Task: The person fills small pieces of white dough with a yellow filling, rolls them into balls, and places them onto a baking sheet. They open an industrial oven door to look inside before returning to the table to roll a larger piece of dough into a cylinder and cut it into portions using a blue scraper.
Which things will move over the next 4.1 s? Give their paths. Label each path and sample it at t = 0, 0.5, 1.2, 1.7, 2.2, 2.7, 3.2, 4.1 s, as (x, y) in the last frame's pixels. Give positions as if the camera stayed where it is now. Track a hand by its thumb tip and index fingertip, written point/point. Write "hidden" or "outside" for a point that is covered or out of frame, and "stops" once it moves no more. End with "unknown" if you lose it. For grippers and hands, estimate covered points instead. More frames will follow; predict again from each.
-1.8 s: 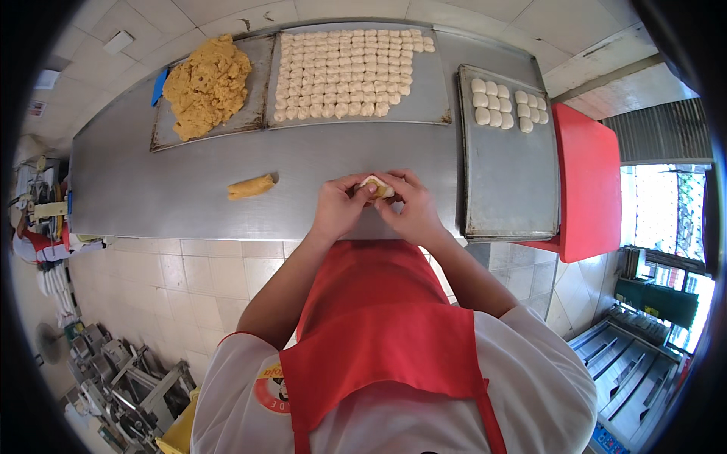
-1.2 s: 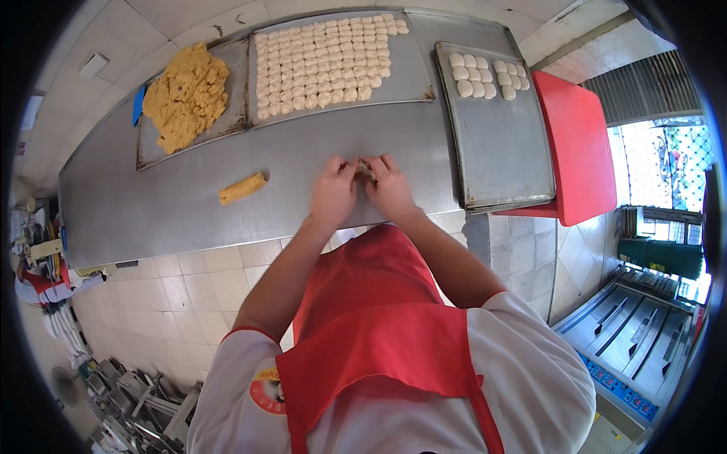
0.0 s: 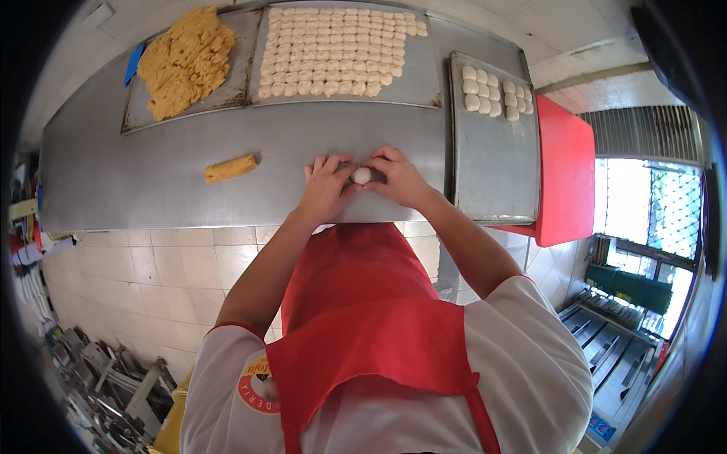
white dough piece: (361, 176) (503, 135) (518, 116) stops
left hand: (355, 187)/(355, 166) (497, 148)/(495, 125) (503, 140)/(507, 121) (472, 162)/(478, 140) (305, 184)/(300, 161) (246, 178)/(240, 157) (246, 178)/(242, 162) (359, 151)/(368, 145)
right hand: (370, 181)/(366, 164) (506, 134)/(505, 134) (520, 118)/(524, 113) (537, 128)/(535, 127) (565, 177)/(552, 174) (339, 189)/(332, 163) (245, 170)/(251, 159) (356, 89)/(360, 59)

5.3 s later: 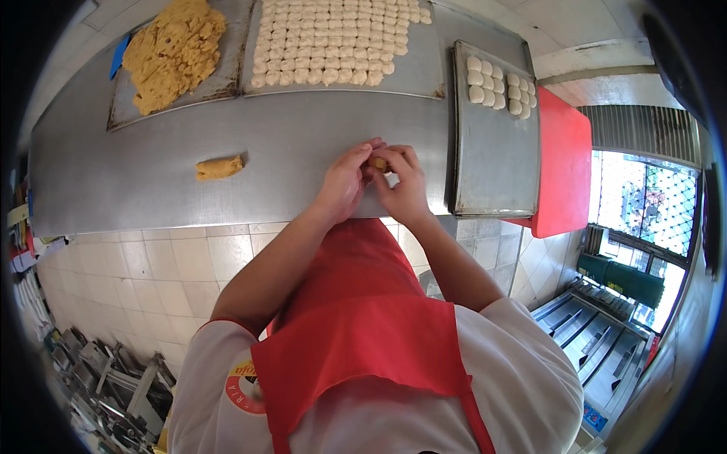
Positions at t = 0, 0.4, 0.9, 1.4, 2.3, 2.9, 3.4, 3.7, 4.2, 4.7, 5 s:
yellow filling log: (219, 168) (219, 168) (219, 168) (219, 168) (219, 168) (219, 168) (219, 168) (219, 168) (219, 168) (196, 178) (224, 171)
white dough piece: (390, 178) (383, 170) (362, 166) (371, 164) (373, 155) (382, 158) (493, 143) (528, 116) (528, 113) stops
left hand: (362, 148)/(372, 138) (369, 174)/(381, 151) (350, 170)/(354, 154) (360, 162)/(362, 150) (345, 152)/(342, 126) (374, 166)/(370, 145) (490, 155)/(486, 134) (514, 140)/(526, 114) (513, 138)/(523, 109) (234, 183)/(224, 150) (232, 174)/(227, 158)
right hand: (373, 165)/(378, 147) (384, 174)/(390, 158) (360, 176)/(366, 159) (371, 177)/(373, 156) (376, 148)/(372, 127) (384, 168)/(385, 147) (498, 145)/(504, 140) (530, 115)/(531, 115) (526, 111)/(535, 103) (488, 120)/(506, 103) (261, 168)/(265, 144)

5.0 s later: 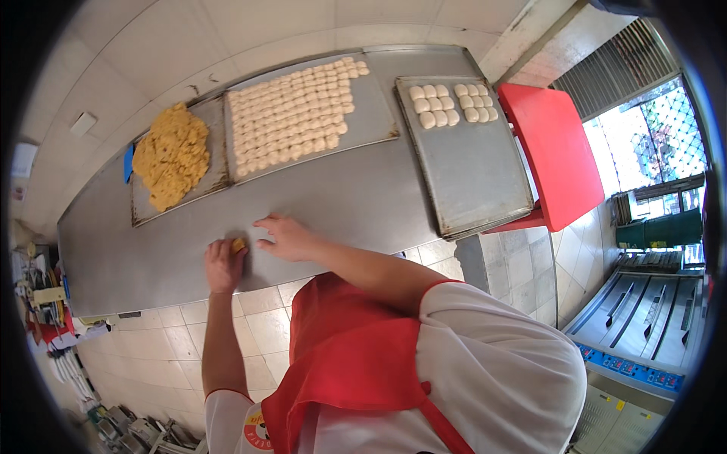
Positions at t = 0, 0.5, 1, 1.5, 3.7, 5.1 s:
yellow filling log: (235, 246) (274, 228) (266, 239) stops
white dough piece: hidden (342, 129) (342, 127) (370, 209) (357, 226) (364, 209)
left hand: (244, 249)/(237, 236) (286, 234)/(281, 226) (308, 203)/(309, 193) (303, 208)/(311, 206) (341, 220)/(343, 210) (350, 205)/(344, 191)
right hand: (264, 239)/(263, 220) (284, 225)/(288, 214) (340, 143)/(338, 132) (365, 208)/(376, 205) (355, 234)/(350, 215) (362, 207)/(363, 189)

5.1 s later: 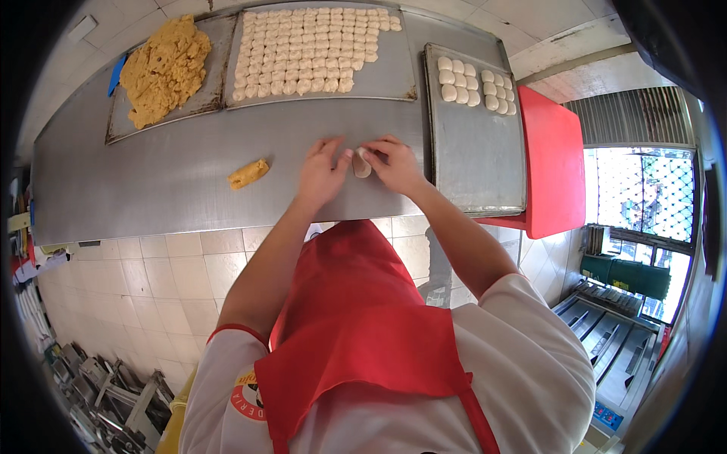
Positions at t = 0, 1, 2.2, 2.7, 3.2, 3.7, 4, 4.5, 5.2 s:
yellow filling log: (249, 174) (249, 174) (261, 176) (265, 178) stops
white dough piece: (361, 163) (449, 108) stops
white dough piece: hidden hidden hidden hidden hidden (371, 90) (365, 172) (362, 175) (347, 175)
left hand: (345, 155)/(342, 140) (434, 122)/(425, 102) (276, 181)/(271, 165) (282, 116)/(321, 96) (343, 150)/(344, 137) (304, 154)/(315, 152) (302, 173)/(312, 173) (351, 157)/(353, 143) (339, 180)/(337, 161)
right hand: (358, 161)/(362, 143) (445, 109)/(452, 107) (274, 171)/(279, 161) (239, 153)/(264, 87) (329, 91)/(337, 49) (372, 101)/(372, 99) (373, 155)/(374, 137) (367, 172)/(368, 157) (349, 184)/(354, 170)

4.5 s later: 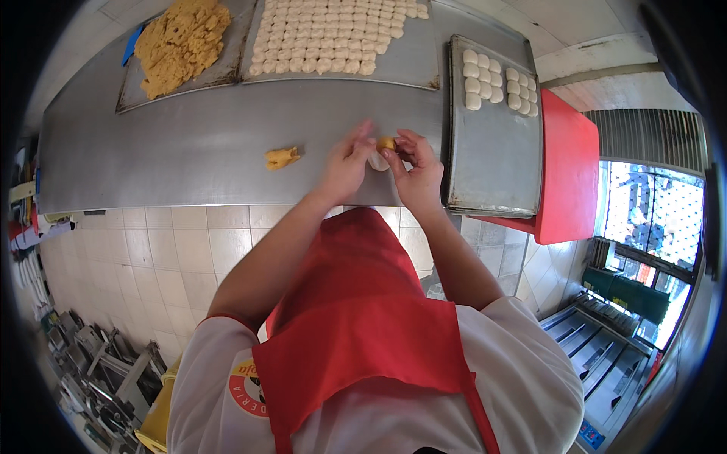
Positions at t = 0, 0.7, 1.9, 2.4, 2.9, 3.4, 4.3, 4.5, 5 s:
yellow filling log: (282, 158) (282, 158) (282, 158) (282, 158) (282, 158) (282, 158) (282, 158) (286, 157) (297, 154)
white dough piece: (378, 160) (363, 158) (365, 154) (377, 144) (380, 147) (427, 139) (484, 108) stops
left hand: (370, 140)/(372, 127) (354, 163)/(354, 144) (358, 162)/(365, 130) (350, 133)/(350, 104) (365, 137)/(362, 119) (421, 151)/(416, 133) (450, 127)/(454, 102) (320, 142)/(312, 110) (300, 161)/(296, 141)
right hand: (384, 158)/(387, 142) (364, 168)/(370, 154) (364, 156)/(369, 137) (384, 135)/(377, 118) (379, 145)/(383, 126) (426, 150)/(437, 132) (479, 116)/(487, 106) (476, 113)/(484, 100) (296, 150)/(299, 137)

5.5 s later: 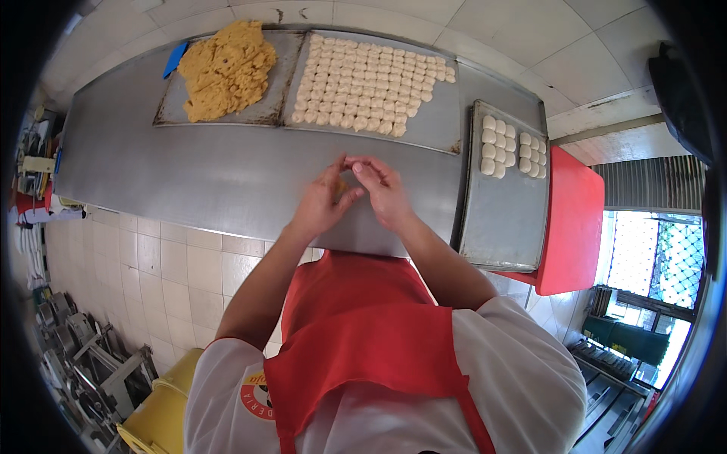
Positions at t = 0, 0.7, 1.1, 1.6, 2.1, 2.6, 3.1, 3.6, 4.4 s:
white dough piece: (399, 131) (396, 212) (400, 221) (398, 216) (395, 208) (397, 207) (396, 210) (393, 202) (403, 216)
left hand: (353, 185)/(343, 159) (340, 184)/(348, 194) (375, 193)/(387, 193) (390, 225)/(394, 203) (390, 216)/(388, 200) (396, 206)/(394, 194) (385, 223)/(393, 190) (368, 204)/(375, 182) (399, 222)/(402, 204)
right hand: (357, 165)/(359, 155) (397, 199)/(410, 191) (388, 209)/(395, 192) (401, 221)/(406, 204) (398, 217)/(397, 199) (401, 217)/(399, 196) (391, 213)/(393, 192) (394, 194)/(391, 173) (408, 224)/(410, 204)

